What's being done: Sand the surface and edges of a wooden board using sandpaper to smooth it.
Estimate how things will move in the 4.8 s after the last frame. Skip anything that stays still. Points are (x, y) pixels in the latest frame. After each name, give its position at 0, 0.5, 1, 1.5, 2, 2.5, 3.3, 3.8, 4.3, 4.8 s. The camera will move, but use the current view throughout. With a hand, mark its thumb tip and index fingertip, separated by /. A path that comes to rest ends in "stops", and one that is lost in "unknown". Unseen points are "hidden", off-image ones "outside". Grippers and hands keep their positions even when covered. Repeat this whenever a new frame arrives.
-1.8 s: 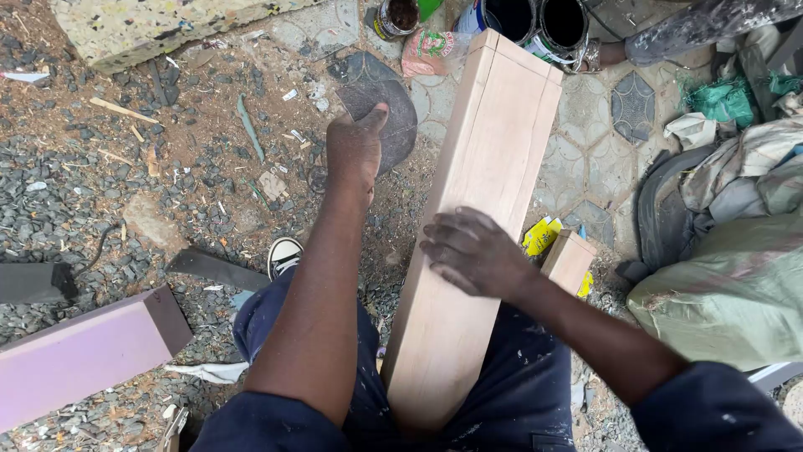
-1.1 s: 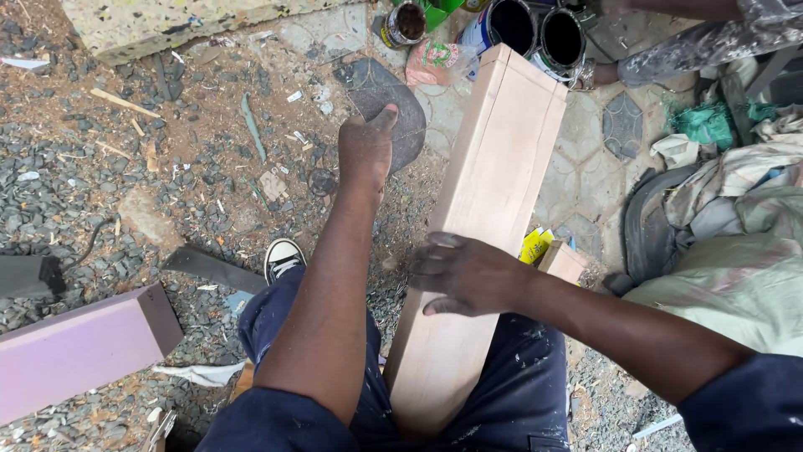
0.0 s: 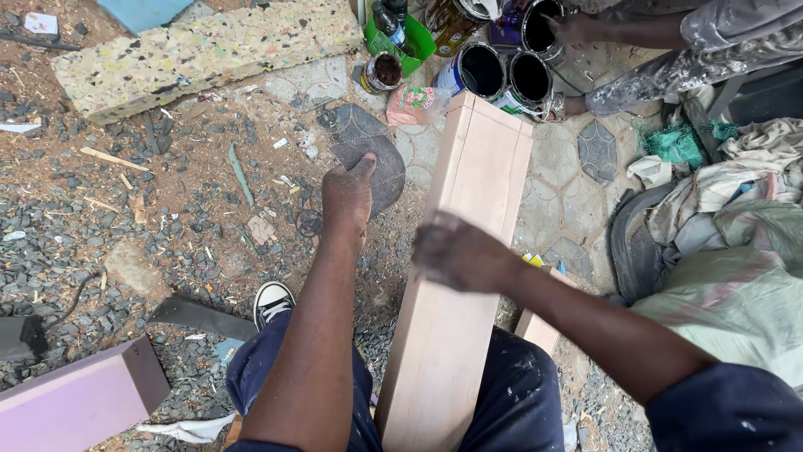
gray sandpaper with teal backing: (375, 172) (374, 173) (374, 177) (376, 177) (381, 178) (383, 178) (414, 154) (412, 130) (421, 143) (408, 141)
left hand: (368, 160)/(365, 173) (368, 160)/(365, 174) (369, 161)/(360, 173) (371, 163)/(367, 174) (371, 165)/(364, 179) (385, 165)/(381, 179) (430, 160)/(429, 171) (421, 133)/(425, 139) (438, 133)/(432, 141) (423, 137)/(423, 156)
right hand: (420, 280)/(418, 264) (400, 319)/(411, 297) (415, 208)/(426, 184) (389, 303)/(409, 289) (423, 212)/(430, 192) (392, 296)/(405, 275) (446, 223)/(470, 190) (440, 219)/(464, 189) (435, 217)/(461, 186) (433, 217)/(461, 187)

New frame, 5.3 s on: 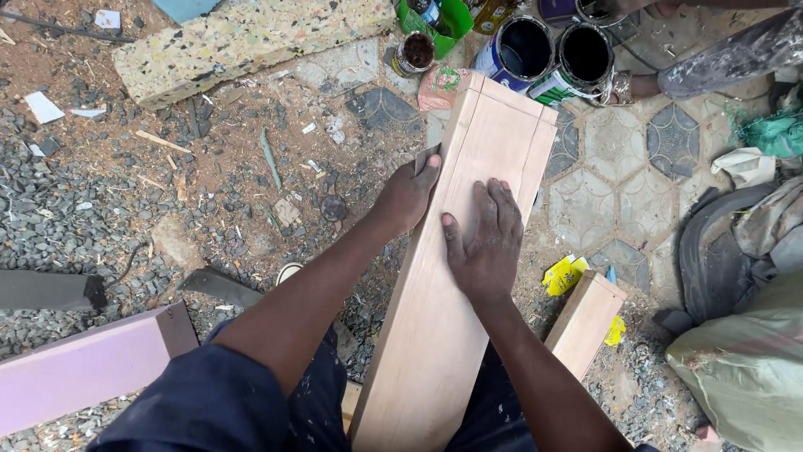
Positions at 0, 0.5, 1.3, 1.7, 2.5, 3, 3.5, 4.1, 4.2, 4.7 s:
gray sandpaper with teal backing: (425, 161) (443, 169) (437, 144) (419, 183) (415, 229) (450, 96) (412, 230) (404, 243) (402, 259) (434, 174)
left hand: (435, 155)/(442, 177) (465, 177)/(444, 139) (460, 137)/(436, 160) (443, 172)/(425, 191) (419, 242)/(408, 212) (460, 107)/(449, 85) (421, 233)/(411, 204) (424, 248)/(403, 237) (419, 267)/(396, 256) (446, 181)/(436, 152)
right hand: (442, 219)/(477, 186) (442, 223)/(473, 186) (437, 219)/(473, 182) (458, 215)/(477, 182) (470, 216)/(482, 185) (461, 213)/(476, 186) (453, 223)/(472, 195) (447, 222)/(476, 194) stops

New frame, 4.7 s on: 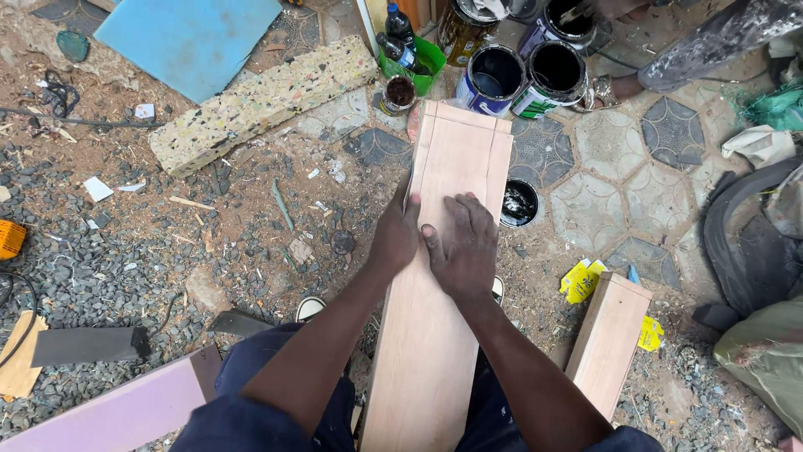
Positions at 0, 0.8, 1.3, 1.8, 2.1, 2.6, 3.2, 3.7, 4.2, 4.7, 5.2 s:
wide pale wooden board: (438, 279) (438, 278) (437, 287) (439, 278) (445, 277) (458, 274) (452, 270) (446, 270) (441, 272) stops
gray sandpaper with teal backing: (408, 191) (378, 294) (417, 158) (361, 192) (353, 179) (363, 180) (370, 182) (377, 179) (377, 187) (366, 181) (360, 180)
left hand: (416, 194)/(409, 172) (385, 303)/(386, 308) (428, 161)/(415, 154) (367, 185)/(368, 187) (348, 171)/(354, 187) (361, 176)/(368, 189) (365, 179)/(368, 194) (371, 177)/(372, 192) (376, 182)/(376, 196) (361, 172)/(361, 198) (353, 170)/(359, 185)
right hand: (420, 230)/(447, 203) (418, 228)/(452, 195) (424, 223)/(453, 193) (430, 220)/(447, 191) (393, 247)/(428, 204) (407, 265)/(420, 251) (414, 164)/(405, 114) (411, 225)/(447, 184) (400, 194)/(425, 138) (396, 215)/(405, 189) (398, 208)/(411, 201)

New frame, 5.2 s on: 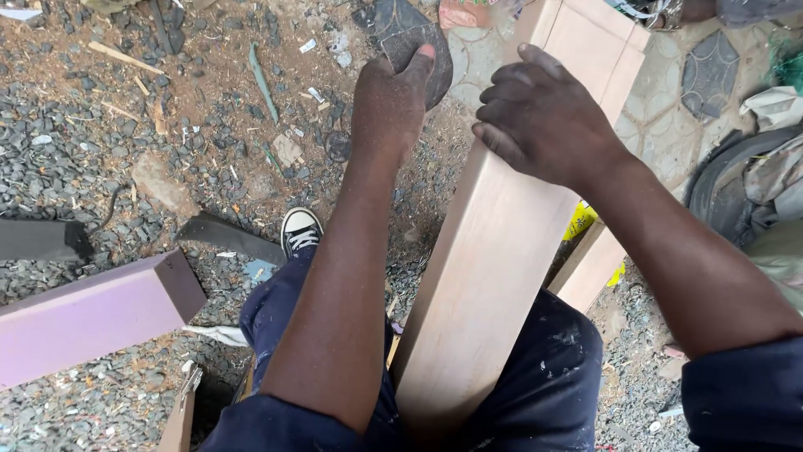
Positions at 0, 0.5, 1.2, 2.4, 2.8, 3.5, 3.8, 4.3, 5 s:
gray sandpaper with teal backing: (420, 69) (426, 60) (424, 60) (422, 64) (467, 63) (663, 186) (522, 278) (626, 75) (628, 90)
left hand: (421, 53)/(412, 76) (429, 45)/(422, 80) (424, 46)/(421, 79) (426, 44)/(416, 62) (441, 9)/(441, 12) (536, 95)/(518, 85) (500, 95)/(486, 139) (515, 99)/(484, 140) (512, 104)/(485, 145)
right hand: (477, 126)/(487, 117) (433, 264)/(446, 238) (431, 243)/(462, 246) (478, 140)/(539, 73) (501, 172)/(540, 122) (622, 211)/(632, 177) (460, 293)/(498, 235) (578, 52)/(619, 3) (570, 58)/(619, 13)

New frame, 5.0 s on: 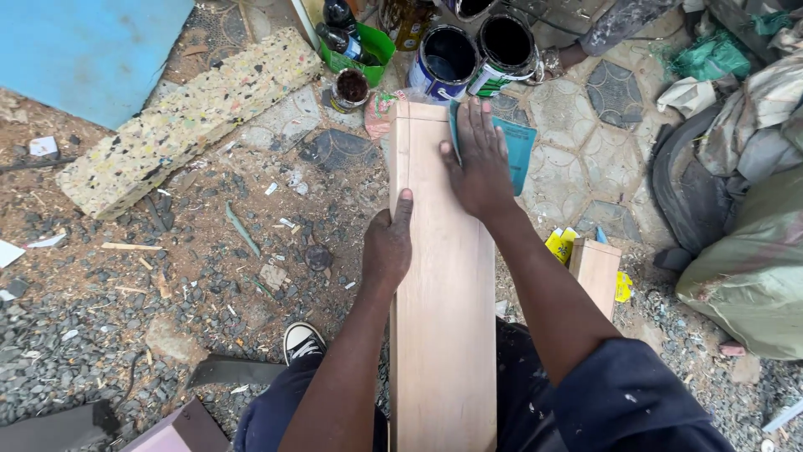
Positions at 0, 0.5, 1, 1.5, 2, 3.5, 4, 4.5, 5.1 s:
wide pale wooden board: (443, 276) (438, 271) (441, 279) (441, 276) (439, 280) (437, 288) (438, 291) (438, 287) (436, 278)
gray sandpaper with teal backing: (494, 151) (485, 208) (511, 203) (510, 159) hidden (485, 215) (479, 327) (494, 205) (497, 233)
right hand: (440, 146)/(462, 105) (425, 223)/(450, 170) (469, 209)/(469, 175) (470, 142)/(487, 108) (503, 185)/(484, 194) (421, 206)/(454, 158) (405, 349)/(441, 275) (429, 166)/(462, 132) (437, 192)/(460, 157)

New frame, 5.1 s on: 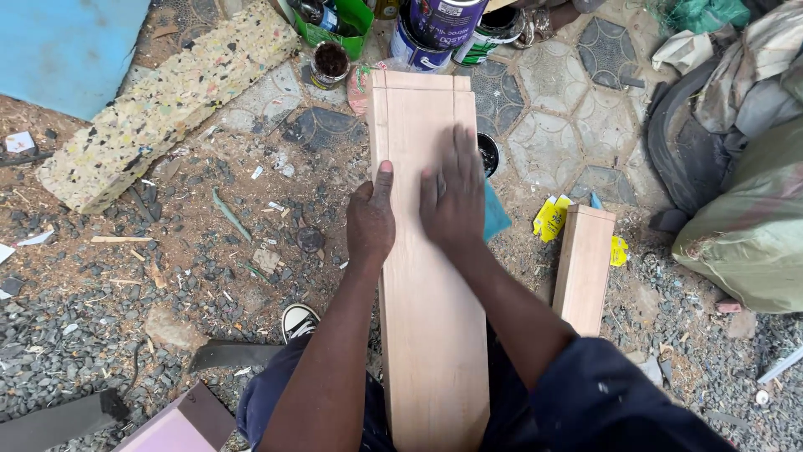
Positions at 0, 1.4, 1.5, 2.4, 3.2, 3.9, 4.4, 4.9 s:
wide pale wooden board: (430, 261) (426, 262) (427, 267) (423, 252) (436, 244) (412, 232) (419, 234) (412, 237)
gray sandpaper with teal backing: (489, 211) (500, 190) (487, 263) (508, 276) (516, 289) (468, 282) (460, 262) (472, 289)
left hand: (387, 167)/(394, 201) (383, 168)/(389, 202) (386, 170)/(386, 200) (482, 282)/(472, 244) (473, 304)/(452, 267) (455, 326)/(437, 269) (463, 331)/(440, 271) (447, 310)/(437, 266)
right hand: (423, 172)/(445, 133) (433, 152)/(468, 113) (421, 238)/(464, 194) (512, 283)/(506, 257) (519, 303)/(495, 281) (458, 294)/(466, 269) (455, 279)/(456, 261) (464, 294)/(460, 271)

